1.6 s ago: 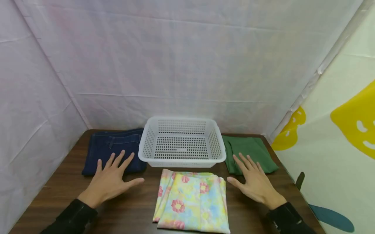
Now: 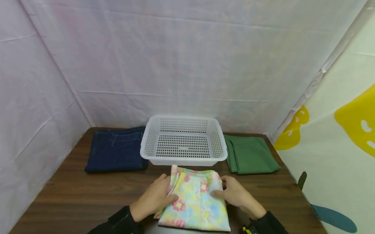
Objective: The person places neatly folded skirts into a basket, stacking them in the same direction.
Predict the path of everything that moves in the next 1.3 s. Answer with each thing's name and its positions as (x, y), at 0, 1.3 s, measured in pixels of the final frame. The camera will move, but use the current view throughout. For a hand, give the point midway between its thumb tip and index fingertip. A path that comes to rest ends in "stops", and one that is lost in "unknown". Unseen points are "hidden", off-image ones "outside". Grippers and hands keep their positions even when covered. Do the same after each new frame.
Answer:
right hand: (212, 186) (212, 175)

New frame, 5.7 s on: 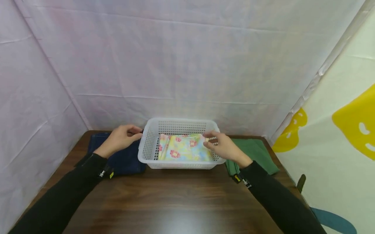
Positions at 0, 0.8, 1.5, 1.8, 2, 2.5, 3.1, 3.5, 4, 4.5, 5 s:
dark blue denim skirt: (119, 155) (117, 155) (109, 175) (109, 183) (110, 188) (119, 195) (142, 199) (157, 201) (175, 203) stops
left hand: (141, 133) (129, 150) (119, 168) (118, 176) (119, 182) (125, 191) (148, 193) (163, 198) (180, 201) (178, 199) (147, 185)
right hand: (202, 139) (179, 158) (160, 181) (150, 187) (143, 192) (137, 196) (158, 191) (173, 191) (193, 190) (198, 186) (212, 181)

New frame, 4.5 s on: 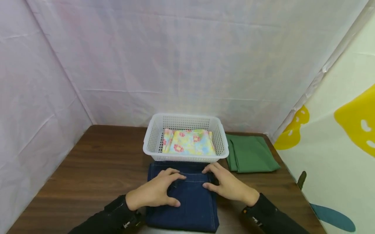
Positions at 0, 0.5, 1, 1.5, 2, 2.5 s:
left hand: (182, 191) (152, 177) (153, 185) (160, 187) (165, 188) (167, 186)
right hand: (201, 179) (215, 175) (214, 186) (205, 185) (198, 186) (202, 186)

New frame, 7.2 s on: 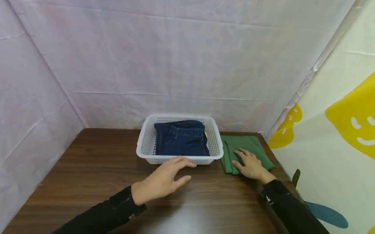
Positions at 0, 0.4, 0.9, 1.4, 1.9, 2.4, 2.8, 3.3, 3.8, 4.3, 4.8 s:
green skirt: (245, 154) (243, 158) (241, 164) (238, 173) (236, 184) (231, 194) (211, 196) (191, 194) stops
left hand: (192, 171) (204, 181) (209, 182) (217, 186) (217, 198) (210, 211) (194, 214) (175, 205) (173, 201) (159, 182) (162, 183)
right hand: (231, 155) (230, 159) (228, 165) (226, 172) (223, 183) (218, 193) (205, 193) (190, 192) (197, 188) (220, 175) (219, 178)

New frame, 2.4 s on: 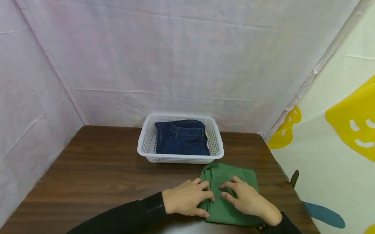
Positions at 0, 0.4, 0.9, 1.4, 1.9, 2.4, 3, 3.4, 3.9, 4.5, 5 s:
green skirt: (230, 194) (211, 195) (191, 193) (191, 193) (192, 193) (191, 194) (190, 195) (190, 195) (191, 193) (193, 189) (192, 167)
left hand: (210, 210) (194, 213) (176, 204) (173, 199) (159, 181) (163, 182) (172, 186) (178, 187) (178, 181) (178, 174) (175, 154)
right hand: (217, 192) (205, 192) (190, 191) (197, 187) (220, 174) (219, 177) (207, 181) (201, 179) (201, 179) (205, 176) (208, 156)

